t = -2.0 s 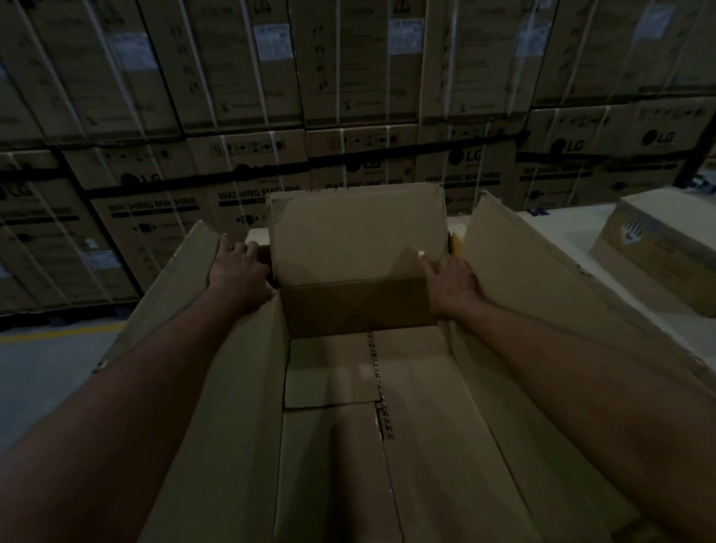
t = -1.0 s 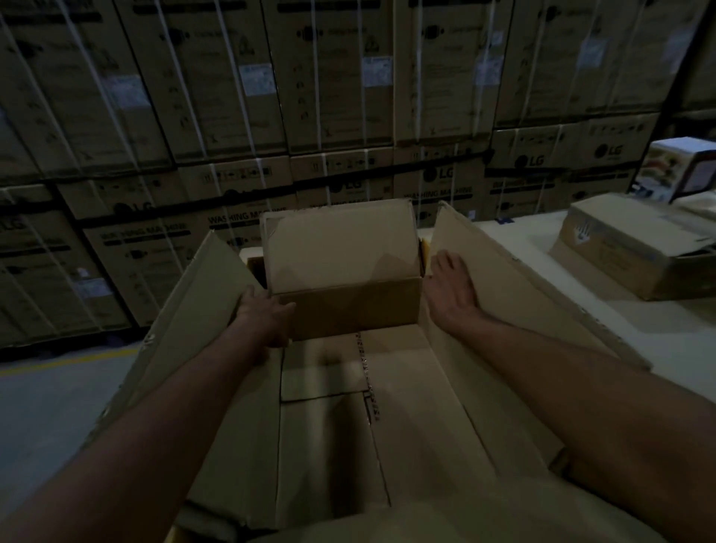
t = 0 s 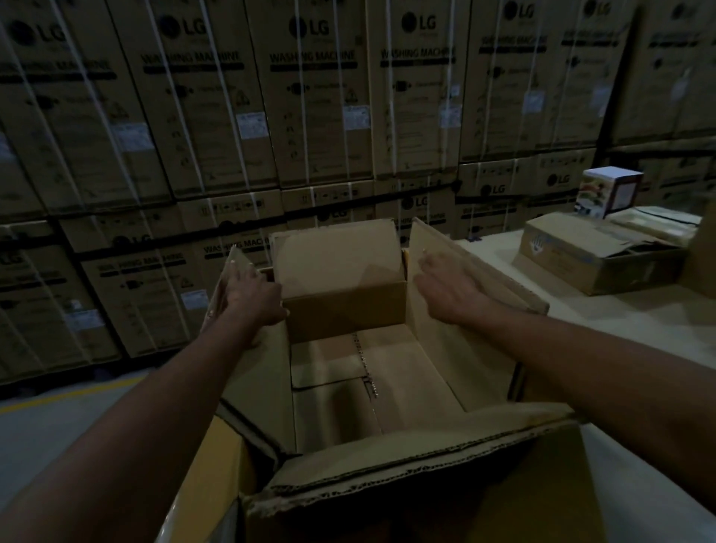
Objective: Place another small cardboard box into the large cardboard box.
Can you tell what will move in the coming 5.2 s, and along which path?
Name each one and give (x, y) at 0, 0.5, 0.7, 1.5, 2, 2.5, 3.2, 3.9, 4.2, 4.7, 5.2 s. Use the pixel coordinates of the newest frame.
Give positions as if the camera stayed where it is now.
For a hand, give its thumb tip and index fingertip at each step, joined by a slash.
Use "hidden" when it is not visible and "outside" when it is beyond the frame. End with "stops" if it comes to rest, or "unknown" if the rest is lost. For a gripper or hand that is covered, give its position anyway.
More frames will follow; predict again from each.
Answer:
open brown cardboard box: (360, 358) (360, 361) (365, 362) (337, 342) (357, 335) (361, 347) (360, 350) (372, 352) (366, 351) (367, 349) (362, 352)
left hand: (290, 312)/(277, 296) (370, 326)/(352, 309) (412, 330)/(401, 300) (516, 363)/(506, 326) (452, 383)/(435, 350) (378, 431)/(374, 406) (247, 337)/(218, 283) (238, 351)/(206, 303) (268, 363)/(274, 317) (245, 324)/(229, 313) (245, 327)/(220, 298)
right hand: (427, 302)/(425, 294) (441, 321)/(437, 311) (492, 318)/(485, 307) (547, 321)/(522, 298) (505, 322)/(491, 306) (389, 355)/(379, 355) (253, 342)/(243, 346) (280, 372)/(285, 359) (409, 333)/(411, 309) (461, 290)/(485, 261) (481, 281)/(497, 284)

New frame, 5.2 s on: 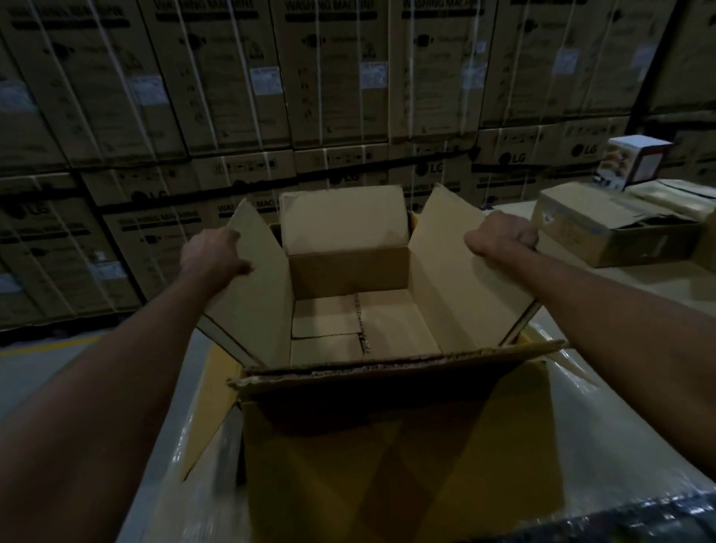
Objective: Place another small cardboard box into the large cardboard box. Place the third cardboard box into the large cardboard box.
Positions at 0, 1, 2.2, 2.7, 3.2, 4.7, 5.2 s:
open brown cardboard box: (364, 308) (365, 308) (389, 314) stops
small brown box with torn flaps: (613, 224) (613, 224) (613, 224) (613, 224) (613, 224) (635, 210) (629, 193)
left hand: (250, 269)/(228, 242) (342, 251)/(325, 229) outside outside outside/(709, 259) (617, 200)/(601, 209) (611, 246)/(590, 257)
right hand: (477, 238)/(492, 242) (445, 231)/(445, 217) outside outside outside (682, 170)/(688, 168) outside

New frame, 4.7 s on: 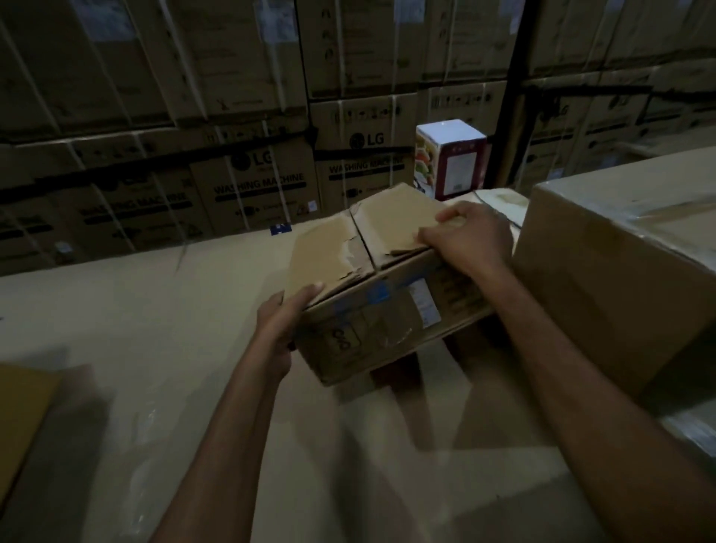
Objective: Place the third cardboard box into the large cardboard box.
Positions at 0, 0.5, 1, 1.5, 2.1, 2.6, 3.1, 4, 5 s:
small brown box with torn flaps: (386, 280) (229, 332) outside hidden hidden hidden hidden outside hidden
left hand: (318, 284)/(307, 294) (164, 481)/(200, 451) outside unknown
right hand: (412, 229)/(435, 218) outside/(65, 512) outside unknown

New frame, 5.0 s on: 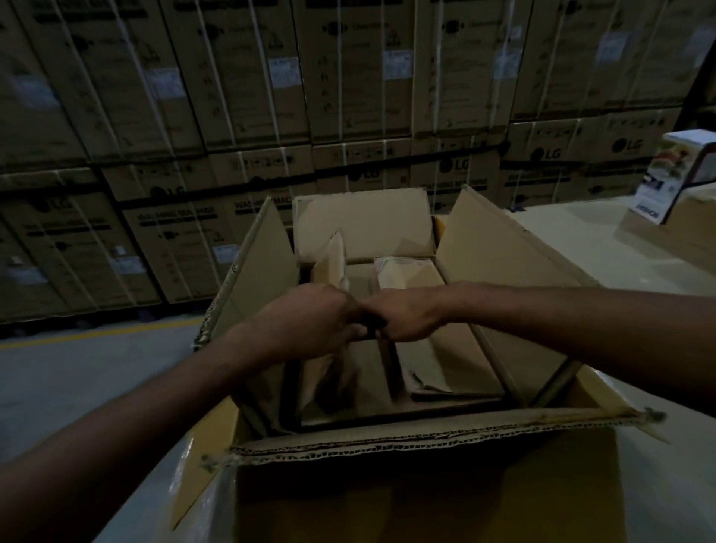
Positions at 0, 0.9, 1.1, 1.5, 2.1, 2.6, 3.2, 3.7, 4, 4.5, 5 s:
small brown box with torn flaps: (380, 336) (382, 341) (388, 333) (396, 329) (391, 330) (381, 335) (381, 338) (380, 329) (377, 333) (378, 338) (381, 345)
left hand: (366, 328)/(367, 323) (376, 378)/(382, 349) (410, 376)/(432, 325) (376, 359)/(381, 316) (346, 296)/(325, 324) (323, 411)/(323, 372) (334, 350)/(339, 306) (313, 265)/(322, 239) (313, 277)/(321, 246) (316, 285)/(323, 248) (312, 331)/(312, 300)
right hand: (376, 333)/(357, 324) (394, 340)/(399, 335) (427, 302)/(433, 302) (496, 293)/(485, 292) (434, 294)/(442, 316) unknown

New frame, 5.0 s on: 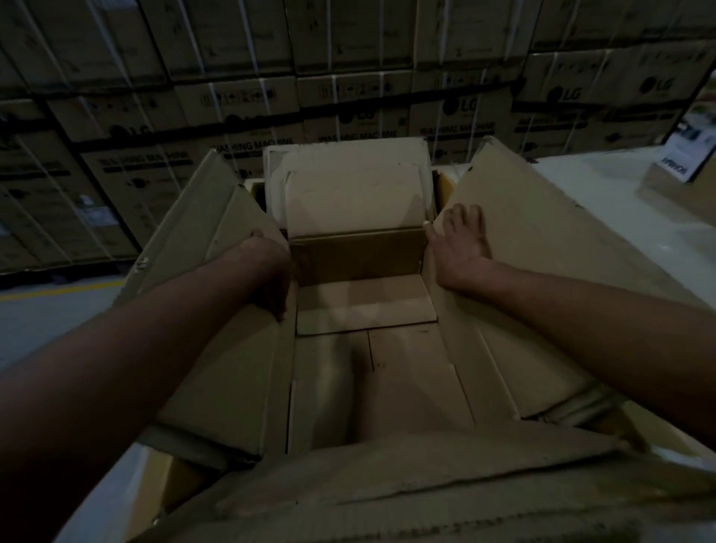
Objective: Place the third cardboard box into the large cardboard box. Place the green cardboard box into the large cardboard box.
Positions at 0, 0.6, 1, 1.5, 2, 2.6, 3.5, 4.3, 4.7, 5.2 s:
small brown box with torn flaps: (369, 330) (363, 324) (365, 325) (409, 308) stops
left hand: (287, 316)/(288, 275) (279, 361)/(275, 299) (325, 374)/(332, 307) (465, 436)/(441, 342) outside/(597, 519) unknown
right hand: (440, 265)/(435, 223) (460, 329)/(453, 284) (444, 327)/(434, 283) (496, 373)/(469, 309) outside/(668, 454) unknown

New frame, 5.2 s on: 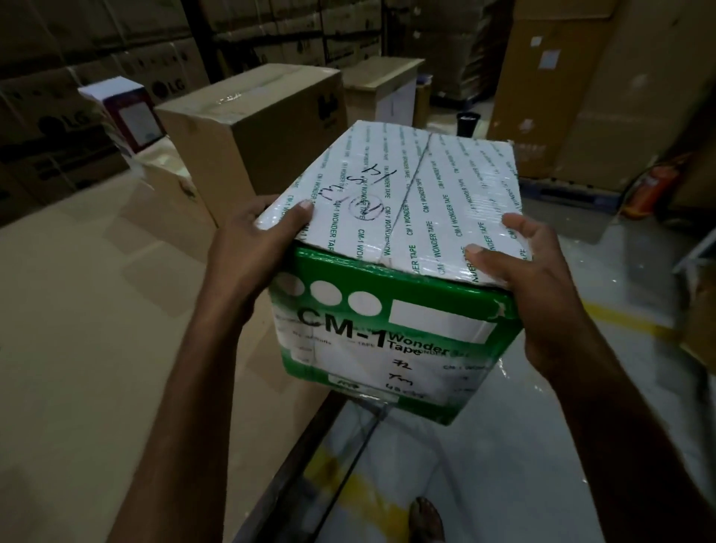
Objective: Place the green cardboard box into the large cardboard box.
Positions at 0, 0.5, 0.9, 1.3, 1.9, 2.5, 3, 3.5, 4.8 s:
green and white CM-1 tape box: (392, 263) (360, 328) (233, 401) (14, 413) outside hidden hidden outside outside
left hand: (311, 203)/(299, 205) (103, 483)/(143, 433) unknown
right hand: (472, 252)/(499, 217) (524, 392)/(515, 318) outside unknown

